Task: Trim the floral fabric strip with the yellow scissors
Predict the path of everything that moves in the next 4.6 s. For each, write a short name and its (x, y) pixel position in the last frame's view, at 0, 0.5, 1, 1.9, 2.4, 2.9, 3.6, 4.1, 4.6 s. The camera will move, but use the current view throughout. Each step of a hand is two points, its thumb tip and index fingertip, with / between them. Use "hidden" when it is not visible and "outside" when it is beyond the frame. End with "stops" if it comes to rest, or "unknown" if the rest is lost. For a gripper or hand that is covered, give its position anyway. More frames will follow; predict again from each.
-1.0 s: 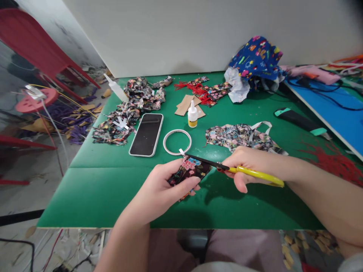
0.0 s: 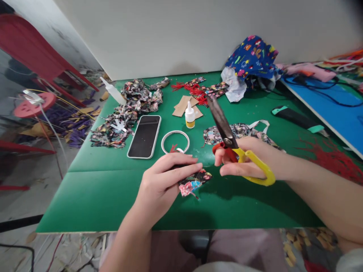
yellow and red handled scissors: (236, 150) (227, 170) (234, 156) (230, 178) (231, 177) (232, 170) (230, 181) (230, 178) (231, 178)
black floral fabric strip: (191, 179) (197, 179) (187, 170) (188, 184) (186, 186) (186, 182) (189, 187) stops
left hand: (187, 175)/(204, 170) (193, 175)/(205, 171) (188, 175)/(196, 171) (194, 180)/(206, 178) (193, 183)/(206, 178) (191, 179)/(203, 175) (199, 189)/(209, 179) (195, 187)/(207, 177) (197, 185)/(208, 178)
right hand: (218, 171)/(218, 167) (210, 179)/(221, 180) (236, 200)/(229, 162) (230, 211)/(248, 172) (230, 206)/(252, 171) (239, 206)/(245, 167) (227, 202)/(245, 172) (227, 197)/(245, 171) (236, 208)/(245, 172)

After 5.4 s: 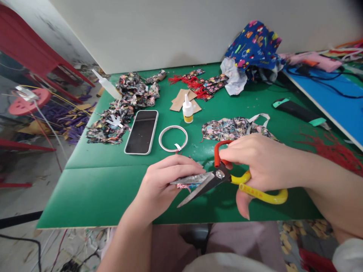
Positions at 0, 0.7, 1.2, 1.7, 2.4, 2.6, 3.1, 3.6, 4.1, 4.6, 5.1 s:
yellow and red handled scissors: (228, 177) (228, 177) (240, 153) (236, 153) (226, 155) (225, 155) (222, 156) (220, 156) (220, 156) (220, 138) (231, 124)
black floral fabric strip: (186, 184) (186, 183) (189, 175) (179, 168) (185, 169) (187, 168) (189, 169) (190, 170) (189, 171) (193, 174) (191, 156)
left hand: (197, 187)/(207, 175) (196, 184)/(208, 176) (191, 175)/(202, 172) (192, 161)/(181, 141) (198, 167)/(171, 130) (198, 167)/(173, 131) (201, 169)/(169, 131) (203, 171)/(169, 131) (204, 170)/(169, 129) (202, 181)/(176, 134) (165, 183)/(187, 194)
right hand: (226, 198)/(241, 169) (225, 200)/(247, 168) (236, 198)/(250, 155) (233, 174)/(248, 155) (224, 172)/(235, 165) (220, 171)/(232, 166) (219, 167)/(229, 167) (215, 168)/(228, 168) (213, 170)/(230, 166) (210, 161)/(208, 151) (207, 140)/(219, 143)

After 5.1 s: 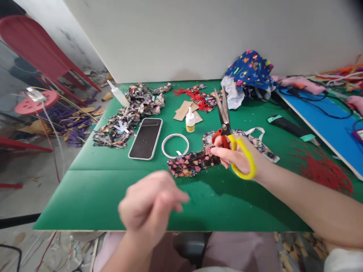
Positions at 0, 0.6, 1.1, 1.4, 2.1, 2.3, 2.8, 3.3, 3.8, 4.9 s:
yellow and red handled scissors: (229, 136) (226, 149) (211, 171) (217, 170) (217, 169) (218, 168) (215, 169) (214, 171) stops
black floral fabric strip: (193, 162) (168, 158) (152, 157) (168, 158) (171, 159) (171, 160) (168, 159) (142, 156) (151, 156) (156, 146)
left hand: (172, 184)/(189, 196) (184, 157)/(188, 158) (166, 155)/(170, 157) (182, 160)/(185, 162) (187, 161)/(188, 162) (186, 161)/(188, 161) (184, 161)/(185, 160) (163, 156)/(168, 158) (180, 160)/(179, 164) (183, 161)/(179, 163)
right hand: (207, 149)/(218, 152) (218, 178)/(209, 160) (214, 195)/(209, 184) (219, 189)/(213, 182) (219, 183)/(215, 181) (220, 182)/(217, 181) (216, 181)/(218, 182) (205, 169)/(213, 182) (203, 200)/(216, 185) (205, 196)/(221, 183)

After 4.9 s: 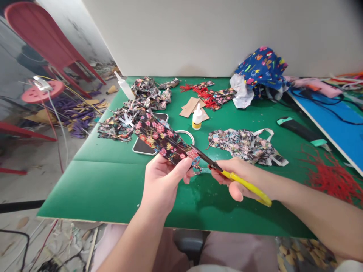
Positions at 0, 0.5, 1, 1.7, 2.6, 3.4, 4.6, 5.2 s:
yellow and red handled scissors: (221, 171) (222, 171) (221, 171) (220, 171) (221, 170) (223, 164) (237, 162) (242, 159)
black floral fabric strip: (165, 141) (166, 140) (167, 140) (167, 140) (172, 142) (170, 142) (200, 156) (203, 157)
left hand: (191, 158)/(188, 160) (195, 158)/(187, 160) (197, 159)/(187, 159) (196, 156)/(187, 158) (200, 160)/(191, 160) (195, 160)/(189, 160) (214, 169)/(214, 170) (216, 171)/(216, 170)
right hand: (214, 196)/(229, 184) (215, 189)/(230, 184) (222, 183)/(229, 184) (212, 187)/(228, 187) (212, 184)/(228, 184) (211, 185)/(226, 180) (220, 162)/(225, 168) (221, 164)/(225, 168)

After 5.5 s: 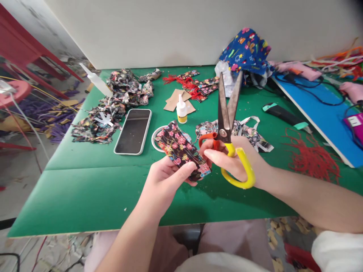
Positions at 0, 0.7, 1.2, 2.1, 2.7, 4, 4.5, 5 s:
yellow and red handled scissors: (227, 142) (222, 150) (223, 149) (223, 147) (222, 146) (206, 164) stops
black floral fabric strip: (182, 151) (182, 151) (183, 152) (181, 150) (167, 146) (152, 146) stops
left hand: (195, 163)/(197, 163) (195, 163)/(196, 162) (196, 164)/(197, 163) (195, 163)/(196, 162) (180, 155)/(181, 157) (175, 153)/(172, 157) stops
right hand: (204, 154)/(208, 162) (205, 157)/(208, 161) (204, 157)/(207, 162) (204, 158)/(209, 163) (198, 158)/(201, 159) (195, 164)/(214, 175) (195, 174)/(215, 172) (201, 180)/(217, 174)

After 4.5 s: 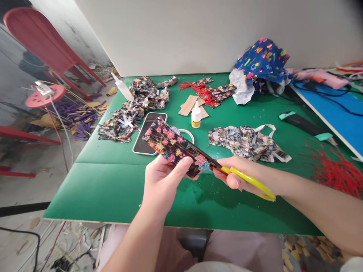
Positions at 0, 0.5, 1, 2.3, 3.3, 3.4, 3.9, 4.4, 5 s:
black floral fabric strip: (175, 147) (174, 147) (174, 147) (182, 149) (185, 149) (184, 149) (183, 151) (187, 154) (188, 153)
left hand: (194, 157)/(189, 159) (194, 155)/(189, 159) (192, 156)/(188, 157) (197, 162)/(197, 162) (184, 151)/(193, 157) (179, 149)/(187, 149) (182, 153)/(184, 145) (188, 155)/(188, 150) (189, 155)/(189, 149)
right hand: (212, 177)/(230, 177) (219, 183)/(231, 180) (220, 188)/(226, 182) (232, 179)/(225, 184) (211, 183)/(222, 185) (210, 183)/(223, 185) (217, 188)/(222, 185) (225, 182)/(222, 187) (215, 181)/(226, 187)

